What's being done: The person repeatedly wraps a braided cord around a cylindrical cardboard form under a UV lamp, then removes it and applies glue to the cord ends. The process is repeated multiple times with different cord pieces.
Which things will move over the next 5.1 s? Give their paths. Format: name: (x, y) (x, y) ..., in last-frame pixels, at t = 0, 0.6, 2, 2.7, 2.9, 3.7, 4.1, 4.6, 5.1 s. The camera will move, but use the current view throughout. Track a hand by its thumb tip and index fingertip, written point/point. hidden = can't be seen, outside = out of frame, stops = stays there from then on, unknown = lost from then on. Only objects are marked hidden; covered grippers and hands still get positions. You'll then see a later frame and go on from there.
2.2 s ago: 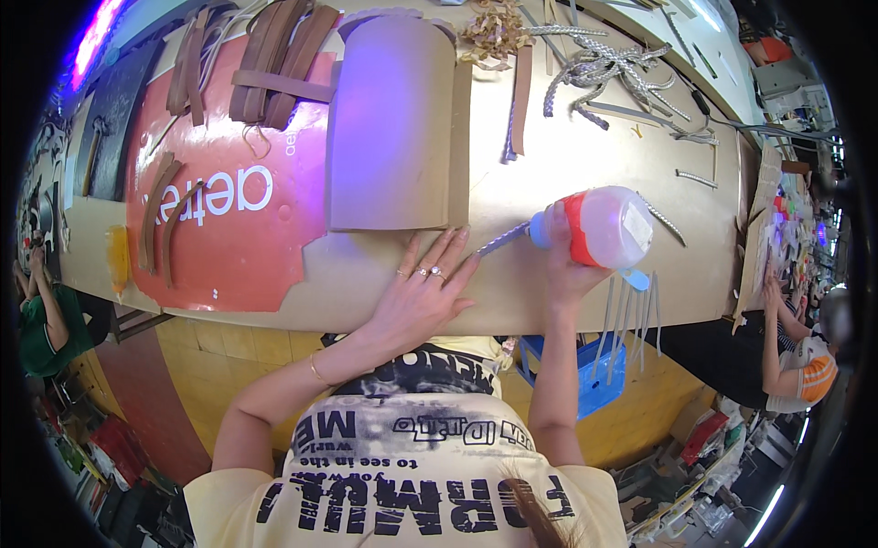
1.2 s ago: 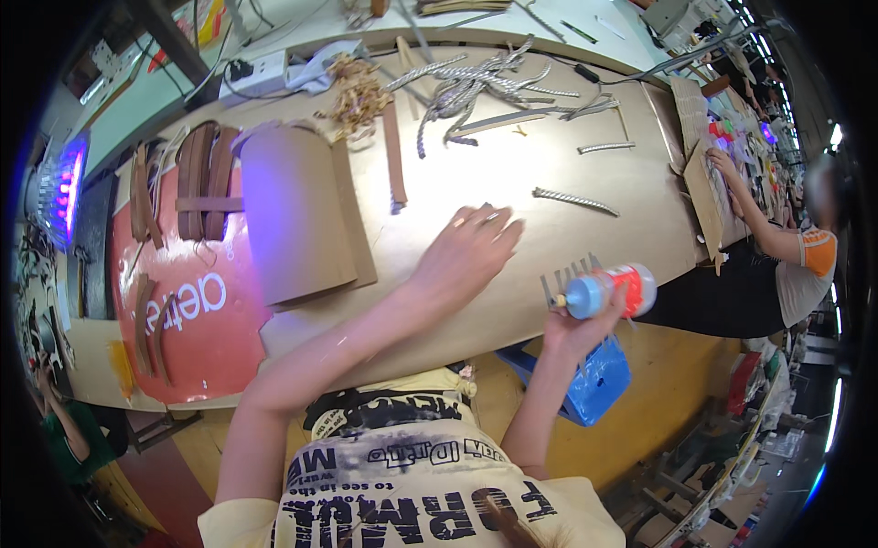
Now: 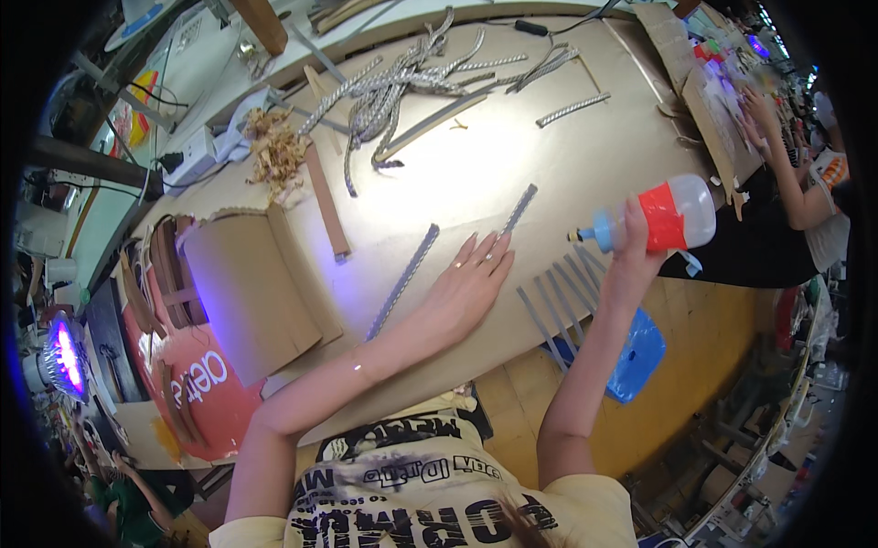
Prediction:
clear glue bottle with red label and blue cap: (656, 219) (581, 182) (539, 243) (501, 295) (497, 307) (628, 290) (661, 321) (649, 265) (604, 114)
silver braided cord piece: (509, 227) (498, 238) (486, 263) stops
silver braided cord piece: (572, 108) (572, 108) (572, 108) (572, 108) (572, 108) (572, 108) (580, 104) (500, 171) (495, 173)
left hand: (495, 282)/(509, 247) (513, 288)/(512, 246) (454, 353)/(455, 315) (448, 362)/(445, 330) unknown
right hand: (630, 200)/(634, 199) (546, 171)/(561, 173) (497, 238)/(518, 225) (451, 299)/(471, 281) (450, 307)/(467, 290) (635, 283)/(614, 259) (669, 316)/(654, 294) (643, 253)/(642, 238) (569, 99)/(590, 111)

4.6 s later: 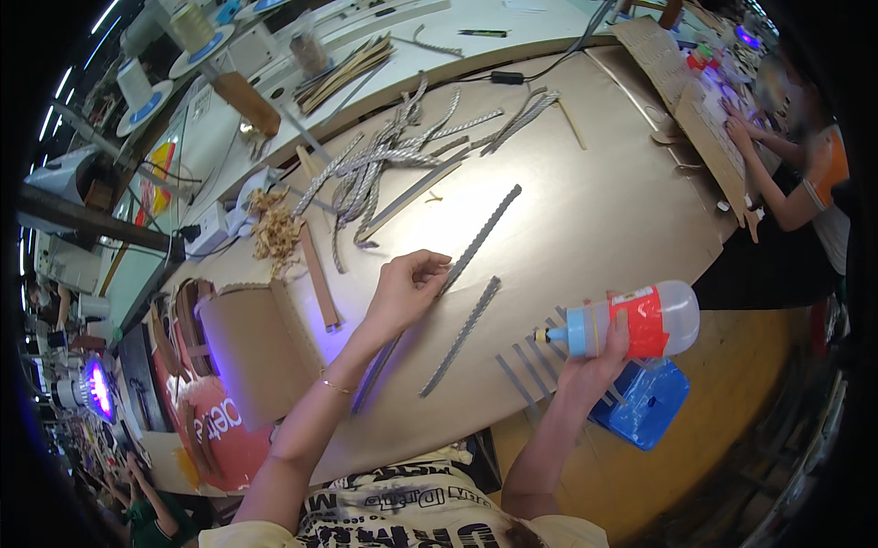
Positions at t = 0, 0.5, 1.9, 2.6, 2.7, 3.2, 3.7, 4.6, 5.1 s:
clear glue bottle with red label and blue cap: (634, 323) (565, 164) (479, 205) (419, 250) (413, 254) (512, 225) (455, 272) (528, 226) (487, 209)
silver braided cord piece: (481, 237) (466, 240) (444, 259) stops
left hand: (445, 273)/(448, 259) (441, 289)/(443, 269) (452, 302)/(451, 270) (434, 328)/(425, 299) (435, 327)/(426, 299) (407, 346)/(399, 317) (278, 433)/(240, 387) (429, 348)/(410, 306) (448, 328)/(427, 289)
right hand: (621, 313)/(629, 293) (534, 156)/(564, 162) (465, 208)/(488, 201) (418, 251)/(440, 234) (414, 255)/(435, 238) (533, 203)/(518, 215) (459, 272)/(486, 240) (496, 213)/(536, 201) (467, 203)/(505, 193)

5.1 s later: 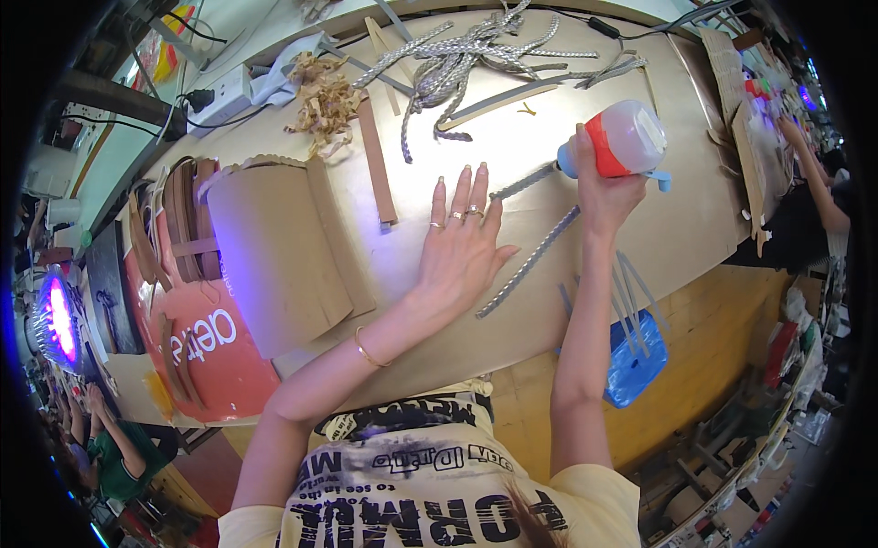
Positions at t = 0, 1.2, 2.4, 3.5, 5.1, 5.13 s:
clear glue bottle with red label and blue cap: (615, 142) (307, 296) (143, 409) stops
brown strip with silver braided face: (376, 162) (376, 162) (376, 162) (468, 189) (278, 370) (278, 367)
left hand: (512, 248)/(495, 201) (304, 389)/(280, 322) (132, 403)/(116, 410) (413, 214)/(403, 149) (226, 363)/(230, 354) (225, 360)/(229, 352)
right hand: (577, 128)/(604, 131) (330, 384)/(315, 294) (406, 228)/(416, 193) (524, 165)/(486, 96) (284, 384)/(304, 406) (291, 395)/(314, 401)

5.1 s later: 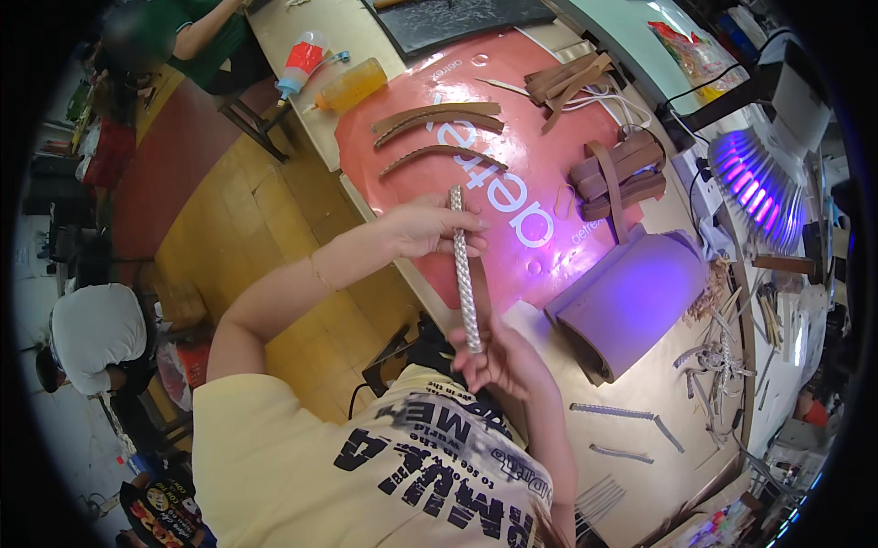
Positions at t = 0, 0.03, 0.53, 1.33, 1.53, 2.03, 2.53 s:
brown strip with silver braided face: (464, 270) (466, 268) (488, 258) (591, 321) (599, 351) (614, 362) (632, 349)
amber squeeze bottle: (351, 86) (351, 86) (351, 86) (351, 86) (351, 86) (358, 90) (494, 159)
left hand: (480, 220)/(480, 215) (481, 216)/(480, 212) (476, 194)/(476, 203) (549, 310)/(551, 310) (574, 342)/(577, 343) (573, 356)/(583, 350) (573, 324)/(571, 321)
right hand: (491, 309)/(457, 327) (484, 321)/(463, 333) (500, 292)/(509, 290) (641, 292)/(660, 278) (481, 199)/(502, 171) (326, 88)/(352, 80) (494, 236)/(514, 176)

